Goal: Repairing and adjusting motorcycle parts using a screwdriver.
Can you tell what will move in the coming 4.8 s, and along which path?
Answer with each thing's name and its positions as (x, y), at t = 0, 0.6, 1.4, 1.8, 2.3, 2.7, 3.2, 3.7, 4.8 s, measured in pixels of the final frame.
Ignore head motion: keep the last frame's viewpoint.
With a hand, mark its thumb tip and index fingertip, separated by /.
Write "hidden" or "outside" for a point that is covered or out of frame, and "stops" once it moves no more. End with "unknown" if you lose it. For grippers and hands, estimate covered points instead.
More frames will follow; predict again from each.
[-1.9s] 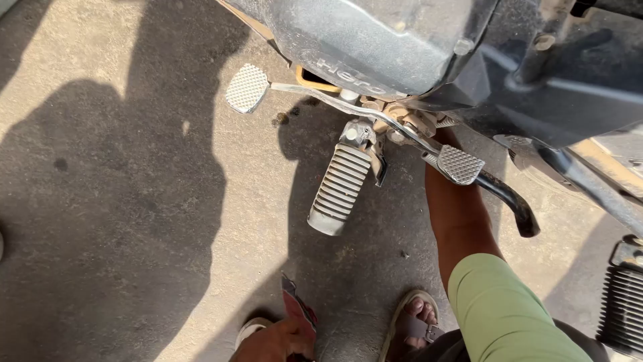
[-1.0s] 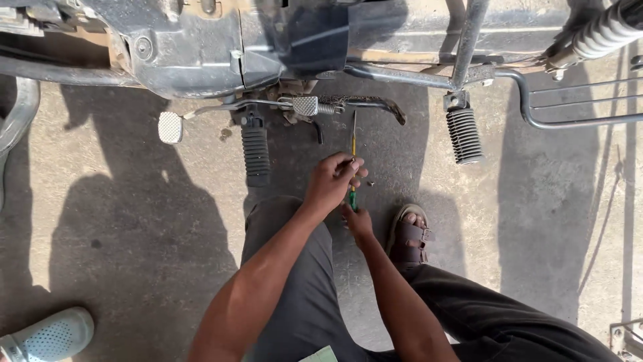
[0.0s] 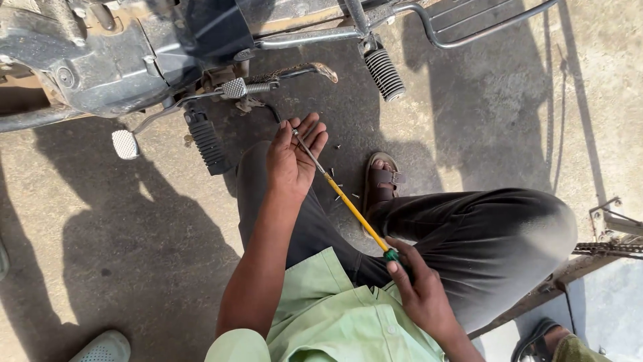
yellow screwdriver with green handle: (354, 210) (356, 212) (378, 191) (328, 204) (295, 178) (293, 180) (303, 178) (330, 176) (358, 180)
small silver screw: (295, 132) hidden hidden hidden (229, 111) (230, 113) hidden hidden (278, 110)
left hand: (283, 122)/(297, 123) (280, 120)/(295, 125) (402, 269)/(410, 278) (284, 137)/(297, 146) (208, 105)/(233, 114) (210, 108)/(233, 118) (233, 116)/(254, 120) (291, 117)/(312, 121) (263, 100)/(282, 100)
right hand: (388, 263)/(392, 241) (394, 265)/(396, 240) (376, 240)/(368, 225) (345, 257)/(342, 246) (359, 241)/(350, 228) (360, 240)/(352, 224) (352, 231)/(359, 196) (368, 231)/(350, 215) (400, 234)/(400, 208)

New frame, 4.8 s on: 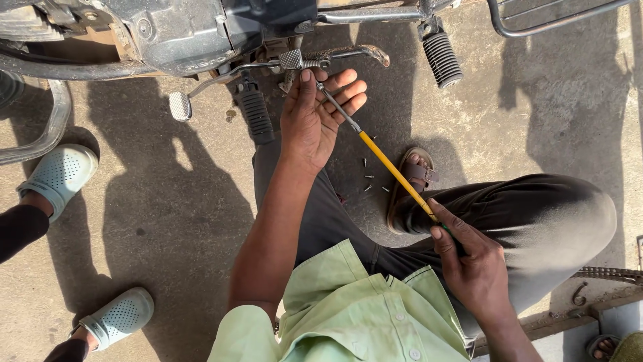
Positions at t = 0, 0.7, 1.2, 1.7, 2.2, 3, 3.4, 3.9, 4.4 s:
yellow screwdriver with green handle: (392, 169) (373, 135) (375, 90) (368, 88) (371, 86) (378, 80) (387, 81) (372, 78) (369, 84)
small silver screw: (320, 86) (328, 25) hidden hidden hidden hidden hidden hidden hidden
left hand: (306, 74)/(325, 76) (317, 8)/(345, 9) outside outside (370, 110)/(389, 97) (392, 107)/(396, 101) (380, 102)/(403, 90) (382, 95)/(389, 80) (379, 99)/(396, 77)
right hand: (430, 230)/(433, 202) (406, 206)/(395, 180) (401, 166)/(393, 141) (398, 156)/(374, 138) (412, 148)/(380, 160) (401, 171)/(378, 171) (419, 154)/(391, 174) (388, 171)/(372, 183) (406, 161)/(371, 176)

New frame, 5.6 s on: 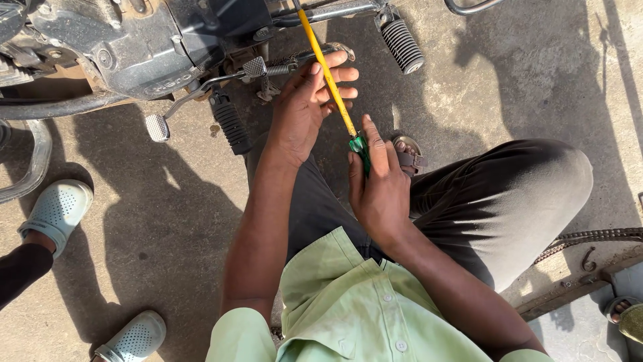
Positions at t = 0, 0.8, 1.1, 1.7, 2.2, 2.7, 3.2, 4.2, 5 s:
yellow screwdriver with green handle: (329, 78) (318, 69) (323, 73) (330, 76) (332, 74) (330, 81) (325, 84) (298, 63) (337, 55)
left hand: (315, 64)/(342, 55) (277, 2)/(292, 2) outside/(293, 2) (337, 41)/(327, 51) (339, 58)/(344, 54) (320, 62)/(344, 41) (335, 50)/(334, 48) outside (314, 22)/(334, 9)
right hand: (353, 155)/(365, 122) (349, 155)/(346, 116) (367, 139)/(335, 120) (348, 146)/(345, 138) (364, 135)/(351, 127) (367, 135)/(338, 128) (336, 118)/(339, 134) (307, 92)/(298, 113) (346, 38)/(335, 57)

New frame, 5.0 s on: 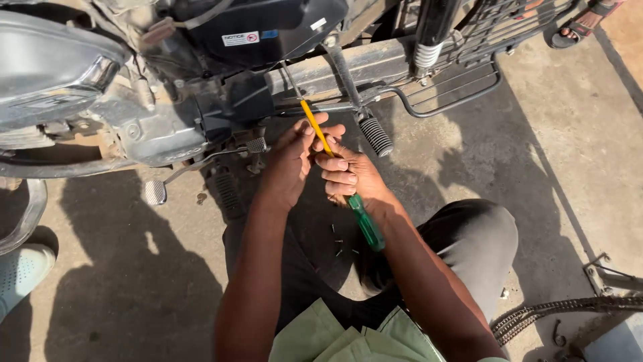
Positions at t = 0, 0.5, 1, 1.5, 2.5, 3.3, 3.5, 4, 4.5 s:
yellow screwdriver with green handle: (328, 149) (315, 138) (308, 141) (308, 147) (305, 147) (300, 141) (300, 138) (297, 136) (303, 148)
small silver screw: (282, 63) (261, 50) (263, 47) (266, 62) (262, 66) (259, 59) (261, 54) (262, 58) (272, 75)
left hand: (310, 126)/(324, 117) (301, 115)/(314, 108) (290, 106)/(308, 102) (286, 105)/(305, 103) (283, 97)/(297, 100) (277, 95)/(294, 92) (279, 93)/(291, 91) (276, 91)/(294, 87) (249, 72)/(216, 78)
right hand: (335, 138)/(326, 151) (326, 204)/(334, 182) (335, 204)/(333, 181) (347, 199)/(320, 194) (327, 214)/(330, 183) (319, 200)/(317, 193) (318, 196)/(323, 182) (321, 207)/(318, 170) (321, 208)/(324, 179)

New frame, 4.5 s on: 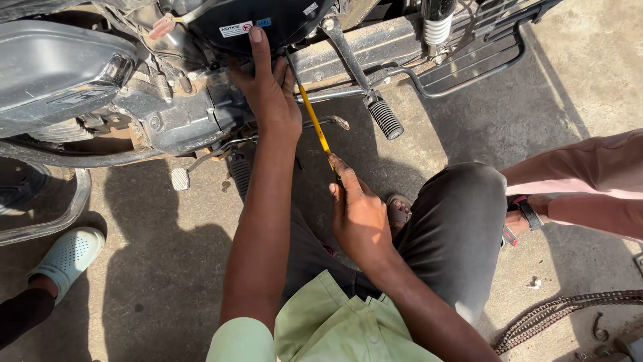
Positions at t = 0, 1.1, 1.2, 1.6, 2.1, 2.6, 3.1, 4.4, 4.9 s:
yellow screwdriver with green handle: (316, 126) (423, 219) (423, 218) (414, 195) (379, 199) (370, 208) (371, 211) (306, 150) (301, 155)
small silver screw: hidden (354, 197) (351, 196) (338, 191) (312, 182) (292, 153) (289, 155) (255, 63) (254, 76)
left hand: (262, 47)/(230, 55) (360, 199)/(346, 200) (358, 196)/(346, 198) (354, 185)/(354, 186) (312, 187)/(311, 185) (283, 151)/(293, 151) (281, 153)/(291, 153) (255, 67)/(262, 66) (251, 77)/(259, 78)
right hand: (334, 187)/(337, 157) (461, 237)/(450, 223) (457, 238)/(445, 222) (444, 222)/(440, 205) (421, 247)/(423, 225) (410, 257)/(408, 230) (415, 256)/(412, 230) (328, 207)/(329, 177) (320, 213)/(320, 182)

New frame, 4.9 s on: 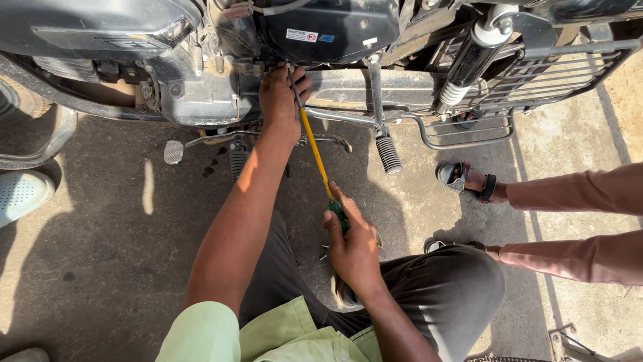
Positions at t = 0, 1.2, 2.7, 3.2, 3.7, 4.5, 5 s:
yellow screwdriver with green handle: (316, 154) (307, 140) hidden hidden hidden (341, 142) (342, 138)
small silver screw: (287, 65) hidden hidden hidden hidden (333, 37) (340, 35)
left hand: (286, 66)/(292, 68) (307, 121)/(326, 123) (292, 152)/(312, 142) unknown

